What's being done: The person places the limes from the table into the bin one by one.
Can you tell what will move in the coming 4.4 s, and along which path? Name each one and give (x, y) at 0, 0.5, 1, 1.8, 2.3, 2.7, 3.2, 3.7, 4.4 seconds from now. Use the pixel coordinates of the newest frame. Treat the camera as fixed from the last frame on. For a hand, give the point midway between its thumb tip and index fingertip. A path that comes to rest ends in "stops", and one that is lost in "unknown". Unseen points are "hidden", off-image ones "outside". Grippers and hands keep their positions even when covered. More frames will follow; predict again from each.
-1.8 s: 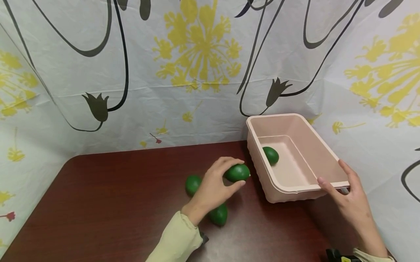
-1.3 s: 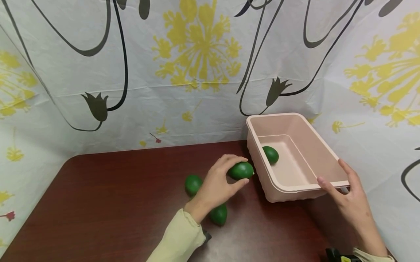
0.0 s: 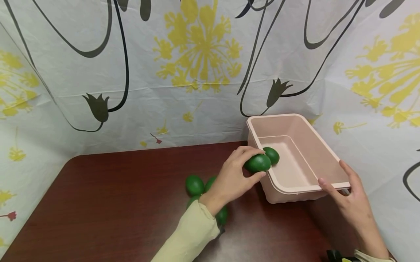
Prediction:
green lime: (258, 164) (263, 161) (270, 161) (278, 163) (282, 164) (287, 165) (291, 169) (296, 175) (296, 175)
left hand: (269, 163) (274, 161) (281, 161) (290, 163) (293, 164) (297, 166) (301, 170) (307, 176) (306, 175)

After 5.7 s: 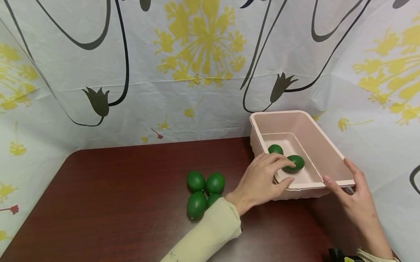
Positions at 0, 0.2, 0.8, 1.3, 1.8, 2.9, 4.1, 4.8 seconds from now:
left hand: (298, 172) (292, 171) (277, 169) (263, 172) (251, 173) (232, 177) (216, 180) (209, 180)

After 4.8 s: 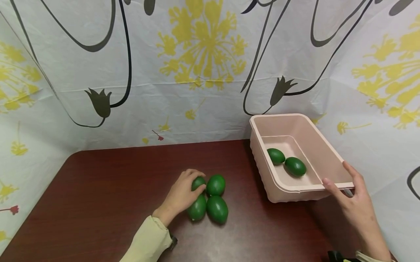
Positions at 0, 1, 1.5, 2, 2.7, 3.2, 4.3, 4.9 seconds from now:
green lime: (198, 184) (197, 179) (200, 178) (201, 177) (206, 174) (210, 172) (222, 171) (229, 171)
left hand: (210, 181) (209, 176) (213, 175) (215, 174) (219, 170) (224, 170) (236, 168) (243, 169)

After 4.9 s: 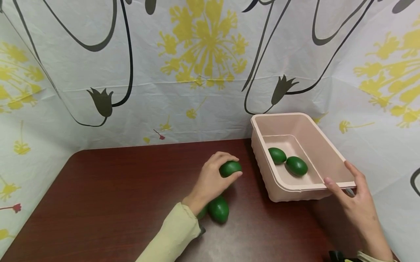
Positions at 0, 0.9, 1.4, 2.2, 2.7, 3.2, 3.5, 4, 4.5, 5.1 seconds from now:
green lime: (230, 170) (242, 168) (249, 168) (259, 167) (261, 167) (264, 166) (267, 164) (275, 164) (281, 164) (286, 163)
left hand: (244, 168) (256, 167) (264, 166) (273, 166) (276, 166) (279, 163) (282, 162) (290, 162) (296, 162) (301, 161)

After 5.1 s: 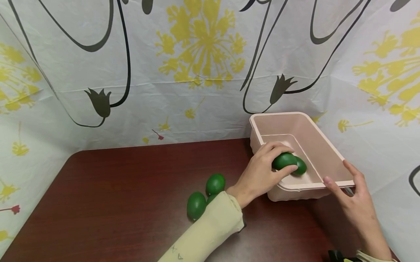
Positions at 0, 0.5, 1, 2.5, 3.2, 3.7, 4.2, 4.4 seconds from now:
green lime: (284, 162) (287, 162) (278, 156) stops
left hand: (299, 160) (302, 160) (299, 161) (269, 164) (260, 174) (254, 182) (247, 182) (242, 179)

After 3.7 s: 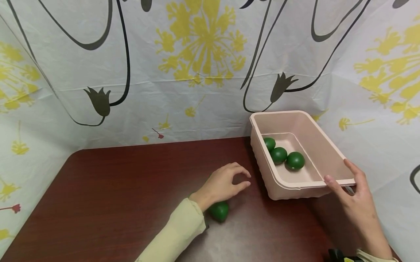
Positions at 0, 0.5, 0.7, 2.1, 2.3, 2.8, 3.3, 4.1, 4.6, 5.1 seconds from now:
green lime: (216, 183) (216, 183) (216, 183) (218, 183) (217, 182) (217, 180) (219, 177) (223, 174) (226, 171) (229, 171)
left hand: (254, 181) (247, 181) (242, 178) (230, 181) (230, 181) (230, 180) (232, 176) unknown

